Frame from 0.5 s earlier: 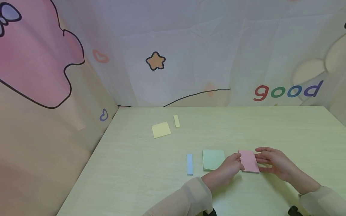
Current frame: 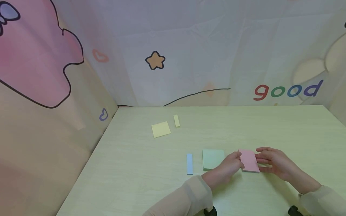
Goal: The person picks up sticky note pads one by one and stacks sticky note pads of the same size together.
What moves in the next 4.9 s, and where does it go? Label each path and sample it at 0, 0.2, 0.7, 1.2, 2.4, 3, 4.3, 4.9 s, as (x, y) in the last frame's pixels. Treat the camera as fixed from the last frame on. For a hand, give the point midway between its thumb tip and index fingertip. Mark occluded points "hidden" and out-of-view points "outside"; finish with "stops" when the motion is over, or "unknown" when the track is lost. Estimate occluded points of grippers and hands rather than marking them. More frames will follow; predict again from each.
left hand: (240, 157) (240, 157) (240, 157) (240, 158) (233, 161) (228, 158) (211, 147) (202, 141)
right hand: (251, 149) (251, 150) (251, 150) (252, 149) (242, 149) (235, 149) (221, 143) (214, 135)

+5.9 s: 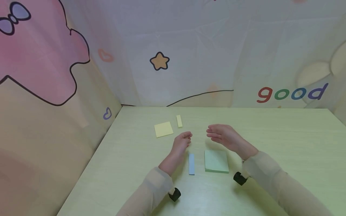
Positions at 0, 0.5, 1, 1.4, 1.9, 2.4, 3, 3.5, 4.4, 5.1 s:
left hand: (190, 134) (186, 132) (183, 128) (181, 127) stops
right hand: (209, 126) (203, 124) (198, 125) (196, 125) (194, 123) (189, 121) (186, 121) (185, 120) stops

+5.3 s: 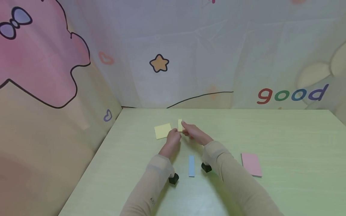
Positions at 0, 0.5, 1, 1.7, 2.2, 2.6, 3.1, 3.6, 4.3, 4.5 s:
narrow yellow sticky note pad: (180, 125) (181, 127) (181, 130) (181, 130) (182, 133) (183, 136) (183, 138) (184, 140) (184, 142) (184, 143)
left hand: (179, 130) (178, 131) (179, 136) (180, 130) (180, 133) (181, 135) (181, 136) (181, 139) (182, 141) (182, 142)
right hand: (183, 124) (184, 124) (185, 126) (185, 124) (185, 129) (185, 133) (186, 136) (186, 138) stops

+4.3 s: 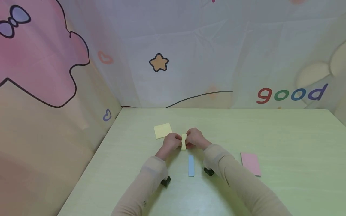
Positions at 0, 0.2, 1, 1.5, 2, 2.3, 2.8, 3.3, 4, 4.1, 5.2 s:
narrow yellow sticky note pad: (184, 142) (184, 142) (184, 144) (184, 145) (184, 145) (184, 145) (184, 145) (185, 145) (188, 152) (188, 154) (192, 163)
left hand: (182, 140) (182, 141) (181, 143) (180, 147) (180, 149) (180, 150) (179, 151) (178, 153) (178, 154) (179, 155) (185, 164)
right hand: (186, 138) (186, 139) (189, 134) (185, 134) (186, 140) (187, 140) (190, 139) (193, 140) (193, 142) (192, 144) (195, 152)

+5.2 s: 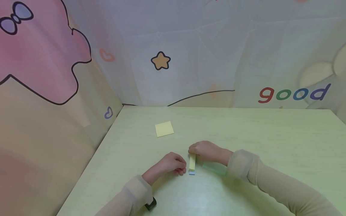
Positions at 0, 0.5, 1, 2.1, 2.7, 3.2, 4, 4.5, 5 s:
left hand: (186, 162) (187, 166) (188, 166) (187, 152) (189, 152) (188, 154) (190, 163) unknown
right hand: (196, 151) (195, 153) (194, 153) (197, 146) (195, 149) (195, 150) (195, 157) (195, 158) (196, 160)

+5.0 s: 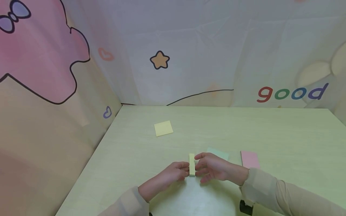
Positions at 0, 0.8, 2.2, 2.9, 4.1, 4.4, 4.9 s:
right hand: (195, 159) (196, 157) (194, 152) (199, 150) (197, 145) (193, 138) (188, 133)

